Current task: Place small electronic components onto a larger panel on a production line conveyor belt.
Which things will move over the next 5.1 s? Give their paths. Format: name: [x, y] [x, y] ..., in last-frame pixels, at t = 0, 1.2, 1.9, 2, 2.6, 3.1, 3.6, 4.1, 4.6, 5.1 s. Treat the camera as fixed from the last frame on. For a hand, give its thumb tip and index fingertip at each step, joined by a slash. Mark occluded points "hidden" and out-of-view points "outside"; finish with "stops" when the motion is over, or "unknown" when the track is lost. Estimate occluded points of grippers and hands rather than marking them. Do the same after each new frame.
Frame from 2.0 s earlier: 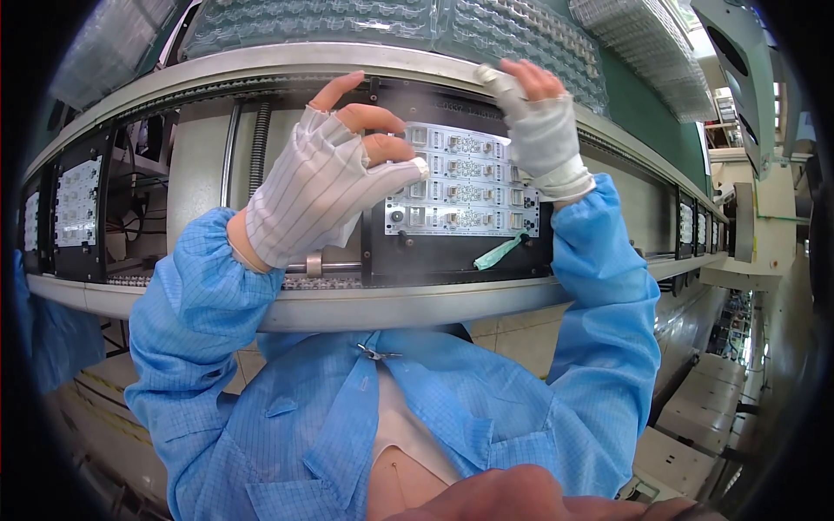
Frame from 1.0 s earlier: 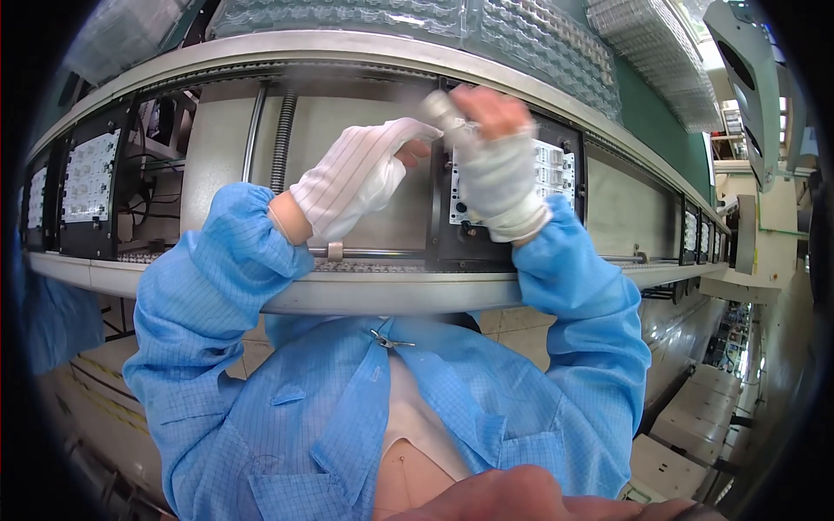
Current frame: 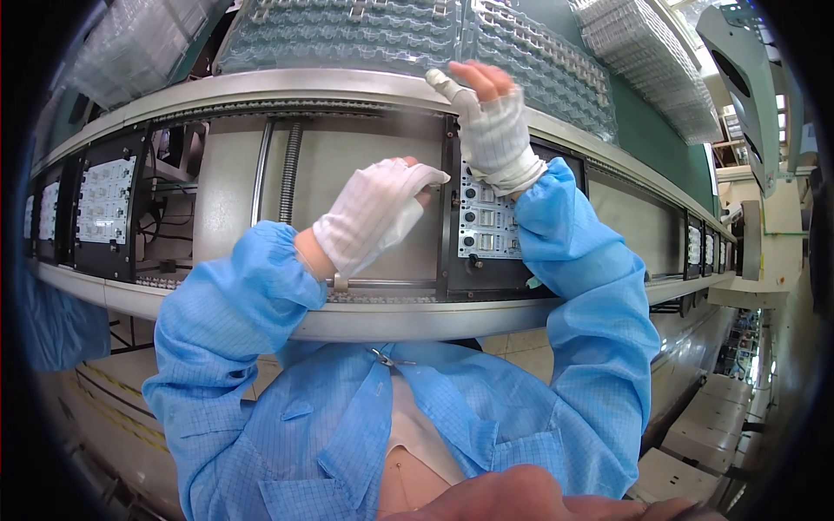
black carrier with circuit panel and green tag: [513, 215] [505, 214] [573, 222] [587, 225] [540, 216] [540, 216] [540, 216] [540, 216] [540, 216] hidden
black carrier with white circuit panel: [106, 202] [106, 202] [106, 195] [105, 194] [136, 194] [243, 191] [349, 171] stops
left hand: [421, 203]/[437, 183] [364, 187]/[381, 162] [128, 232]/[115, 195] [129, 230]/[116, 196] [189, 252]/[179, 204] [297, 299]/[327, 262] [215, 7]/outside outside [190, 141]/[194, 131] [149, 242]/[143, 221]
right hand: [479, 100]/[440, 65] [576, 216]/[585, 189] [623, 238]/[636, 208] [631, 238]/[643, 210] [565, 74]/[566, 55] [560, 56]/[551, 31] [572, 58]/[562, 30] [546, 42]/[534, 3] [493, 145]/[471, 121] [440, 142]/[426, 123]

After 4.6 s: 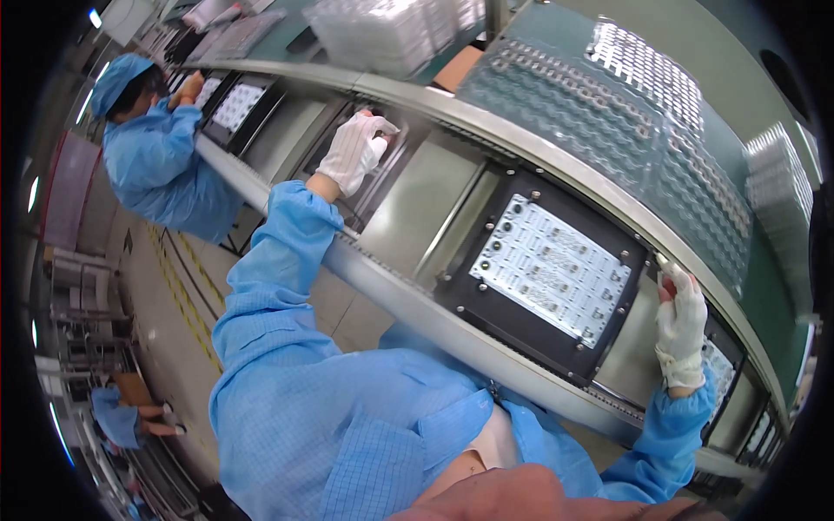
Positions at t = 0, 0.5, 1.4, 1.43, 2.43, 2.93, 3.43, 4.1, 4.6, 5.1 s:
left hand: [384, 138]/[392, 131] [293, 207]/[298, 184] [386, 368]/[382, 340] [389, 358]/[384, 332] [289, 341]/[287, 328] [282, 335]/[282, 335] [275, 325]/[274, 324] [285, 328]/[286, 327] [281, 291]/[278, 288] [298, 299]/[302, 296]
right hand: [674, 299]/[667, 266] [637, 277]/[632, 250] [433, 273]/[393, 301] [430, 267]/[390, 298] [239, 209]/[231, 205] [266, 153]/[280, 144] [271, 163]/[284, 153] [278, 161]/[296, 150] [278, 159]/[294, 151] [261, 158]/[284, 147]

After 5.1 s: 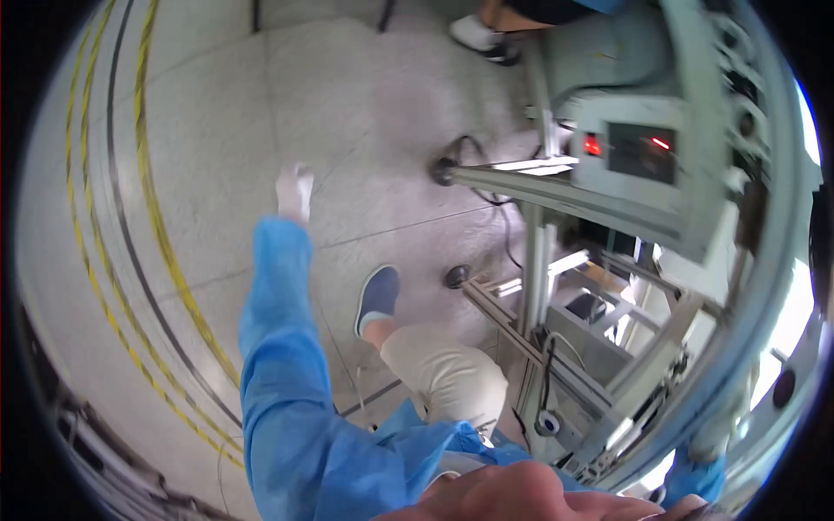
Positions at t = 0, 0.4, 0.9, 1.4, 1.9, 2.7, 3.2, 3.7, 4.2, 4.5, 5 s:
left hand: [294, 163]/[302, 160] [369, 320]/[372, 319] [578, 492]/[589, 482] [707, 382]/[706, 378] [715, 313]/[717, 306] [716, 308]/[715, 306] [689, 402]/[694, 400] [508, 467]/[514, 457] [463, 436]/[454, 429] [470, 440]/[461, 432] [417, 440]/[409, 429]
right hand: [742, 347]/[730, 318] [739, 353]/[739, 333] [633, 502]/[641, 492] [602, 480]/[608, 475] [600, 474]/[603, 472] [600, 473]/[602, 470] [608, 467]/[608, 461] [609, 464]/[611, 459] [606, 471]/[609, 465] [599, 469]/[598, 463] [601, 469]/[600, 464]

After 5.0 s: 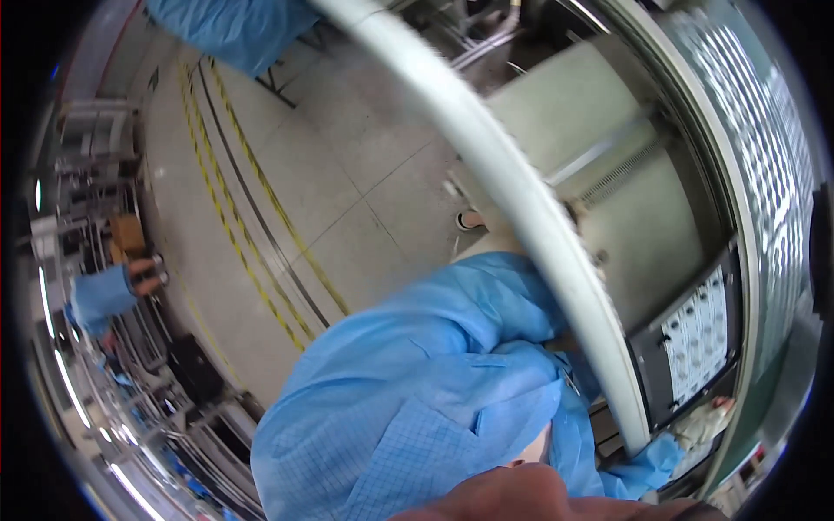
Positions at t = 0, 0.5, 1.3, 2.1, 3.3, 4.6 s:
black carrier with white circuit panel: [696, 336] [696, 336] [662, 315] [655, 267] stops
small square metal component: hidden hidden hidden [709, 373] hidden [706, 296]
left hand: [417, 302]/[417, 296] [435, 319]/[440, 313] [488, 294]/[498, 287] [545, 406]/[556, 392] [707, 287]/[721, 293] [654, 198]/[678, 209]
right hand: [728, 398]/[728, 391] [751, 350]/[752, 339] [699, 360]/[702, 353] [714, 385]/[719, 361] [711, 341]/[728, 296] [710, 299]/[708, 276]

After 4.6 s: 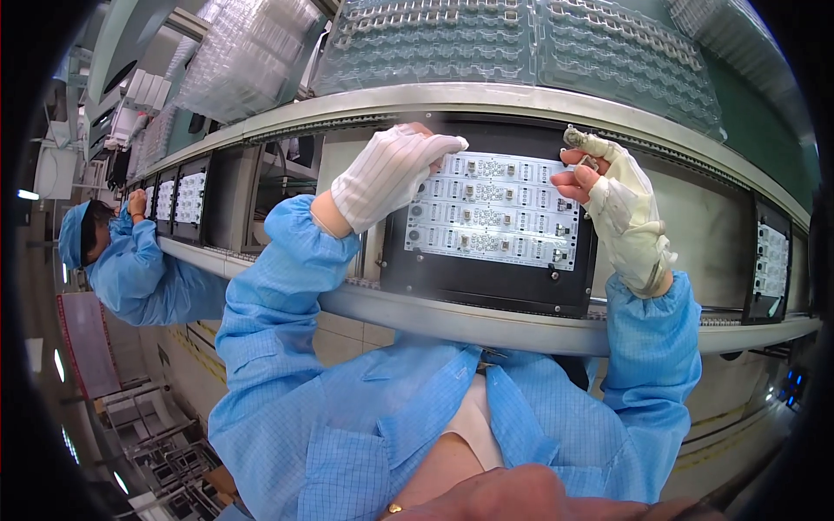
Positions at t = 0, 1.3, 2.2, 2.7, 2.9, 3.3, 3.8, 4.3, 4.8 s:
small square metal component: hidden hidden [549, 200] [538, 202] [527, 195] [507, 182] [483, 167] stops
small square metal component: [585, 162] [585, 170] hidden hidden [588, 187] [599, 182] [603, 178] [586, 190] [590, 184]
left hand: [432, 167]/[458, 146] [450, 164]/[480, 142] [496, 210]/[511, 146] [486, 211]/[501, 158] [486, 204]/[497, 150] [430, 157]/[440, 119] [436, 157]/[448, 122] [420, 103]/[433, 79] [498, 11]/outside
right hand: [583, 161]/[572, 141] [578, 161]/[574, 137] [536, 207]/[540, 169] [520, 215]/[535, 164] [547, 198]/[549, 134] [583, 184]/[556, 139] [591, 183]/[560, 142] [586, 187]/[558, 161] [655, 82]/[644, 48]

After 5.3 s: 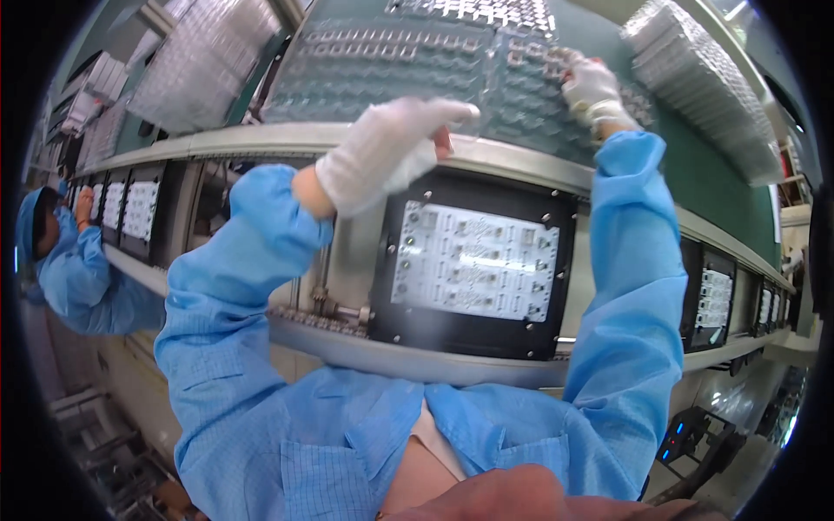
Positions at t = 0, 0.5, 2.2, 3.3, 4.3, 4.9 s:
small square metal component: [447, 147] [418, 260] [398, 252] [398, 252] hidden hidden
small square metal component: hidden [555, 133] [507, 259] [455, 255] stops
left hand: [440, 143]/[473, 113] [410, 262]/[441, 246] [370, 239]/[384, 221] [411, 35]/[426, 28] [343, 272]/[364, 259] [349, 266]/[373, 255]
right hand: [575, 75]/[564, 52] [566, 136]/[560, 98] [517, 271]/[487, 235] [593, 147]/[591, 110] [532, 137]/[519, 96] [497, 254]/[487, 213]

